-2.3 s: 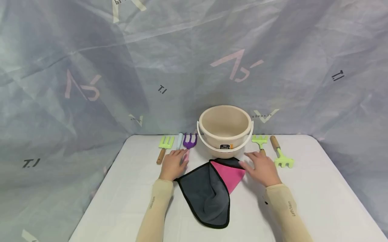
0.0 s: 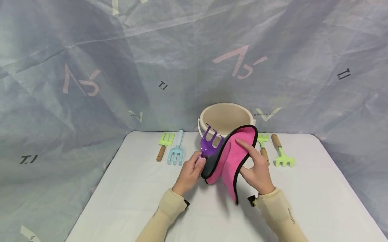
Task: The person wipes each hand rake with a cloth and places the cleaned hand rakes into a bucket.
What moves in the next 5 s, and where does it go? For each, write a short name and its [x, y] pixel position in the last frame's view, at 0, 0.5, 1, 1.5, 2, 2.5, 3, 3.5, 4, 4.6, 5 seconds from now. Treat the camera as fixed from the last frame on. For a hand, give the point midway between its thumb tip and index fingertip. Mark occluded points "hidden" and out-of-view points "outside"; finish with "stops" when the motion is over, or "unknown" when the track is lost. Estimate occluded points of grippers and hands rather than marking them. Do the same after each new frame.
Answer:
purple hand rake with pink handle: [204, 154] [216, 163] [217, 162] [217, 162] [218, 163] [212, 157] [223, 165] [226, 164] [227, 163] [231, 153] [223, 165]
pink and gray cloth: [230, 158] [225, 172] [229, 170] [234, 167] [238, 165] [251, 159] [232, 171] [236, 169] [238, 169] [241, 169] [254, 158]
left hand: [206, 159] [217, 166] [218, 166] [218, 167] [218, 167] [215, 163] [225, 174] [229, 178] [229, 181] [221, 189] [224, 172]
right hand: [235, 151] [230, 154] [235, 153] [241, 149] [247, 150] [256, 143] [235, 152] [241, 151] [248, 147] [249, 150] [264, 145]

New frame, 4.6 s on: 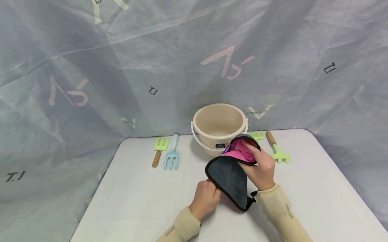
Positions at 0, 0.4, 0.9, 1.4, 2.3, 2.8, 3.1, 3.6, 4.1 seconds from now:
purple hand rake with pink handle: [224, 153] [218, 166] [211, 162] [208, 160] [213, 165] [217, 163] [217, 168] [221, 175] [220, 177]
pink and gray cloth: [234, 169] [246, 158] [239, 161] [235, 162] [225, 174] [232, 167] [236, 162] [234, 173] [238, 173]
left hand: [216, 191] [219, 173] [213, 168] [210, 166] [216, 175] [222, 177] [219, 176] [221, 182] [221, 182]
right hand: [241, 149] [256, 143] [246, 147] [241, 146] [224, 154] [238, 144] [242, 143] [231, 154] [235, 156]

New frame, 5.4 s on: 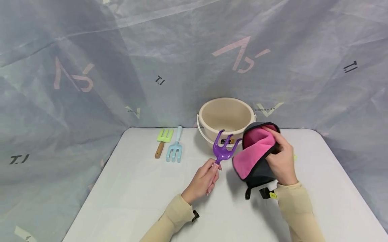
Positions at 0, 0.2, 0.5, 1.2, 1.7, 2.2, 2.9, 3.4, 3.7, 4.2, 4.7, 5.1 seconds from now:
purple hand rake with pink handle: [218, 161] [221, 162] [223, 162] [219, 171] [217, 173] [216, 170] [222, 174] [224, 175] [219, 167] [222, 162] [221, 163] [219, 171]
pink and gray cloth: [256, 157] [238, 167] [232, 172] [232, 176] [231, 176] [228, 178] [234, 178] [235, 184] [234, 178] [238, 170] [237, 172] [236, 178]
left hand: [220, 169] [222, 171] [226, 174] [213, 158] [211, 162] [215, 165] [210, 163] [208, 165] [208, 157] [205, 151] [207, 153] [216, 161]
right hand: [261, 137] [237, 147] [228, 155] [224, 164] [223, 167] [219, 171] [225, 169] [225, 178] [225, 170] [227, 163] stops

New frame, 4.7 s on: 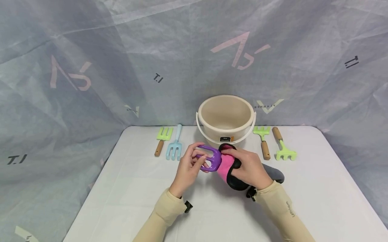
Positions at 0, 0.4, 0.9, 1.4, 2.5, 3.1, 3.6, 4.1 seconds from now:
purple hand rake with pink handle: [220, 161] [218, 169] [221, 159] [221, 155] [235, 167] [227, 156] [233, 146] [234, 168]
pink and gray cloth: [237, 170] [236, 176] [232, 168] [230, 171] hidden [240, 163] [243, 161] [258, 153]
left hand: [206, 151] [215, 159] [215, 157] [225, 167] [231, 170] [225, 169] [229, 173] [230, 171]
right hand: [222, 161] [224, 163] [234, 151] [231, 149] unknown

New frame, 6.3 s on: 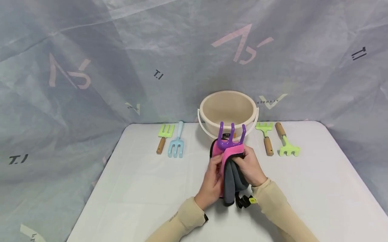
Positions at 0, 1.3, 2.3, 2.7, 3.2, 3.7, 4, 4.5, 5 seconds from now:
purple hand rake with pink handle: [226, 149] [217, 153] [203, 146] [189, 135] [189, 113] [212, 105] [229, 121] stops
pink and gray cloth: hidden [220, 182] [225, 186] [231, 181] stops
left hand: [228, 164] [208, 152] [187, 143] [175, 138] [177, 119] [202, 107] [211, 107] [204, 110] [188, 132]

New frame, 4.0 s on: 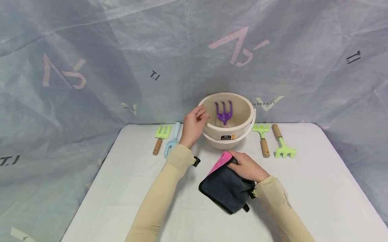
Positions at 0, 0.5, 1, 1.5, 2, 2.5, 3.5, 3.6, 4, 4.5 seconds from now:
pink and gray cloth: [227, 184] [226, 184] [226, 184] [225, 184] [226, 184] [226, 185] [226, 184] [227, 184] [227, 184] [225, 171]
light blue hand rake: [175, 140] [175, 140] [175, 140] [175, 140] [173, 142] [187, 148] [197, 159] [196, 160] [185, 153] [183, 135]
left hand: [207, 109] [201, 111] [185, 133] [179, 146] [179, 150] [190, 148] [195, 161] [195, 162] [184, 155] [189, 143]
right hand: [225, 160] [225, 160] [224, 160] [224, 160] [224, 160] [224, 161] [225, 161] [225, 160] [225, 161] [228, 148]

